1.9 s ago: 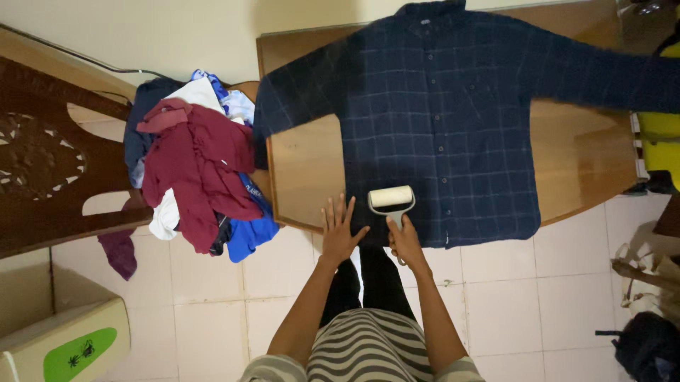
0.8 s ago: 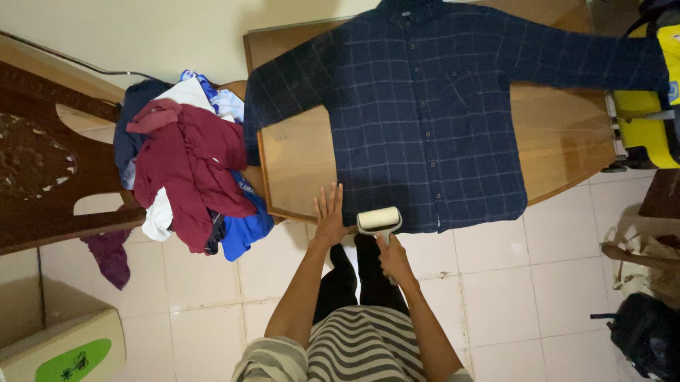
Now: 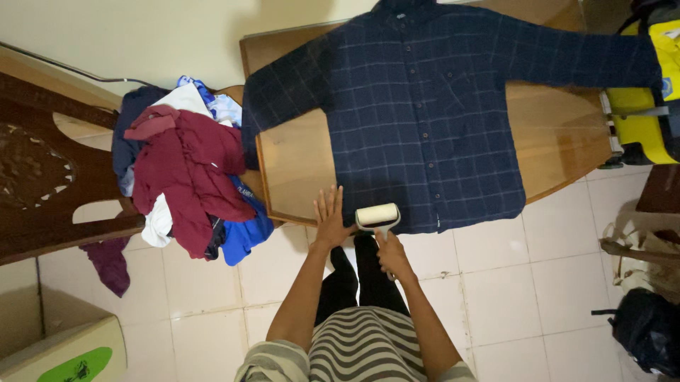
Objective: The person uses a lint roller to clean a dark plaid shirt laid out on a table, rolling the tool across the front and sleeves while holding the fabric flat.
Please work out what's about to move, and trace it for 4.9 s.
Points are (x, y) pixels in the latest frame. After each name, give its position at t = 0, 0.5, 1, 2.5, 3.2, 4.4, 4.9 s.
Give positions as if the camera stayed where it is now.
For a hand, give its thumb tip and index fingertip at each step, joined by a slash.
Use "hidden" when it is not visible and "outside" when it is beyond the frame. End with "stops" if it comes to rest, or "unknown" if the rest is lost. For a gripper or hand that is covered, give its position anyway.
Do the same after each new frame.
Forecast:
white lint roller: (378, 223) (375, 206) (376, 214) (368, 185) (361, 148) (365, 178) (358, 150)
left hand: (362, 227)/(338, 187) (363, 225)/(338, 187) (363, 225)/(337, 186) (360, 225)/(335, 187) (361, 221)/(335, 185) (345, 188)/(336, 170) (337, 163)/(327, 142)
right hand: (376, 230)/(378, 240) (372, 213)/(374, 224) (372, 222)/(376, 231) (363, 189)/(363, 201) (356, 154)/(359, 167) (361, 183)/(359, 197) (353, 155)/(352, 168)

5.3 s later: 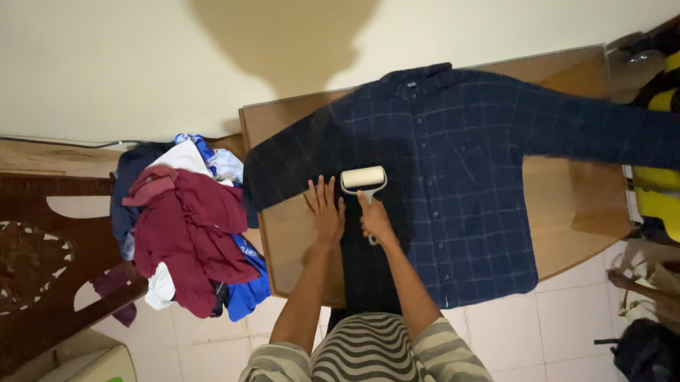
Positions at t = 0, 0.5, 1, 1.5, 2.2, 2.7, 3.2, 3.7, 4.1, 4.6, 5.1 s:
white lint roller: (364, 186) (361, 143) (359, 112) (368, 98) (395, 243) (391, 279) (384, 289) (376, 259) (370, 241) (367, 215) (359, 193)
left hand: (341, 198)/(332, 178) (342, 196)/(334, 176) (341, 198)/(335, 176) (341, 200)/(335, 178) (362, 261)/(342, 230) (376, 298)/(344, 261) (367, 290)/(344, 253) (369, 292)/(343, 253) (364, 272)/(342, 246) (366, 282)/(360, 238) (361, 230)/(352, 212)
right hand: (359, 193)/(357, 203) (356, 149)/(353, 162) (353, 116)/(354, 136) (368, 108)/(369, 126) (393, 253)/(397, 267) (387, 287)/(392, 298) (380, 298)/(384, 309) (372, 268)/(372, 275) (365, 249)/(366, 255) (361, 222)/(361, 233) (355, 200)/(354, 212)

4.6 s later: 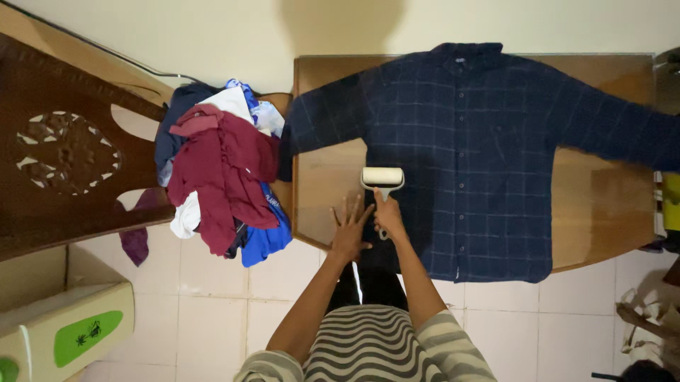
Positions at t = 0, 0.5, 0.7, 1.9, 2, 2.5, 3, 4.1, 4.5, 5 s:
white lint roller: (382, 185) (379, 161) (381, 153) (378, 72) (379, 78) (424, 148) (403, 186) (413, 210) (435, 230) (504, 218)
dark navy plaid shirt: (460, 161) (460, 161) (460, 161) (460, 161) (460, 161) (460, 161) (453, 182) (388, 187) (389, 181) (377, 187)
left hand: (370, 249)/(372, 204) (375, 198)/(369, 178) (376, 187)/(370, 165) (369, 164)/(369, 141) (370, 164)/(368, 141) (368, 148)/(357, 120) (364, 174)/(360, 149) (328, 196)/(321, 174) (390, 193)/(386, 169) (416, 174)/(406, 149)
right hand: (376, 189)/(373, 202) (374, 167)/(371, 180) (375, 157)/(371, 171) (372, 79)/(371, 93) (367, 98)/(371, 99) (410, 169)/(421, 160) (397, 203)/(411, 185) (401, 226)/(410, 215) (431, 247)/(441, 237) (492, 233)/(513, 219)

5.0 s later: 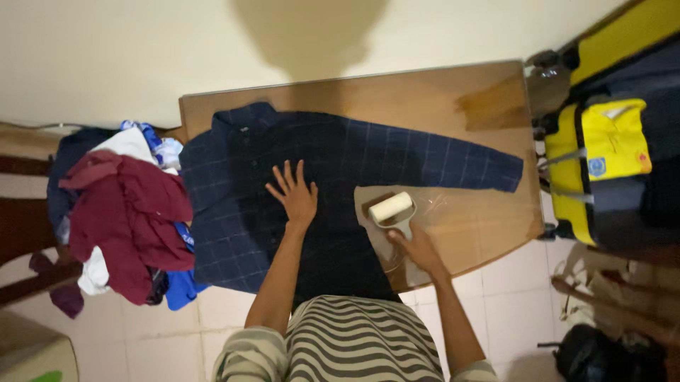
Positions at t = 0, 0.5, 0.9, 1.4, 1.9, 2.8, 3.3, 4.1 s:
white lint roller: (395, 214) (368, 158) (336, 147) (339, 144) (355, 142) (343, 141) (344, 141) (375, 157)
dark navy plaid shirt: (278, 202) (261, 204) stops
left hand: (313, 184)/(299, 162) (324, 166)/(311, 132) (324, 185)/(311, 129) (324, 186)/(314, 128) (325, 186)/(313, 127) (326, 184)/(313, 126) (329, 183)/(312, 126) (348, 193)/(344, 154)
right hand: (385, 230)/(405, 215) (379, 166)/(389, 175) (346, 147)/(349, 155) (346, 138)/(354, 147) (355, 144)/(370, 134) (345, 141)/(366, 140) (346, 140)/(369, 141) (377, 158)/(397, 164)

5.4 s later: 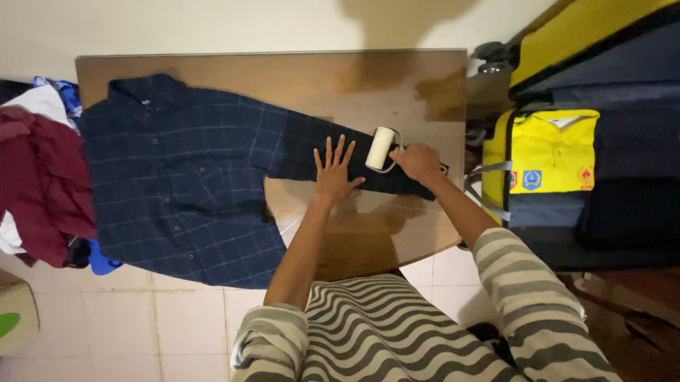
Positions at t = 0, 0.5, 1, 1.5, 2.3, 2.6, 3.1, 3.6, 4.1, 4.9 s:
white lint roller: (389, 151) (410, 161) (439, 172) (429, 182) (432, 179) (432, 178) (436, 182) (417, 178) (385, 170) (374, 166)
left hand: (365, 181)/(352, 141) (390, 191)/(384, 151) (398, 195)/(396, 162) (398, 196)/(399, 162) (372, 177)/(363, 150) (376, 179)/(370, 161) (440, 227)/(447, 204) (446, 229)/(450, 208) (440, 226)/(442, 210) (380, 211)/(381, 189)
right hand: (392, 152)/(410, 162) (412, 160)/(427, 162) (437, 169)/(456, 169) (431, 182)/(447, 187) (434, 183)/(458, 187) (434, 179)/(456, 186) (437, 181)/(460, 188) (422, 178)/(440, 186) (388, 170)/(407, 175) (375, 165)/(394, 166)

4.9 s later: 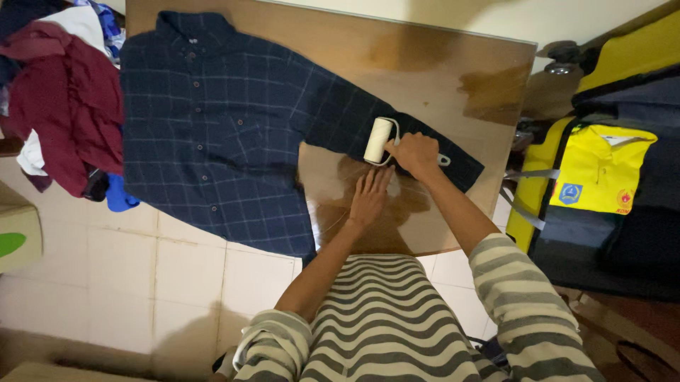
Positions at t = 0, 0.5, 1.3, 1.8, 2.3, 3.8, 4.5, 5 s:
white lint roller: (387, 143) (369, 136) (381, 128) (350, 113) (326, 125) (431, 161) (361, 156) (329, 138)
left hand: (384, 192)/(389, 169) (380, 192)/(390, 171) (317, 152)/(313, 139) (314, 144)/(294, 115) (313, 152)/(302, 112) (314, 148)/(299, 106) (315, 143)/(280, 107) (319, 151)/(284, 110)
right hand: (388, 142)/(408, 148) (370, 137)/(390, 144) (380, 126)/(407, 129) (352, 115)/(377, 125) (328, 127)/(349, 134) (433, 167)/(446, 170) (366, 167)/(359, 179) (323, 143)/(320, 154)

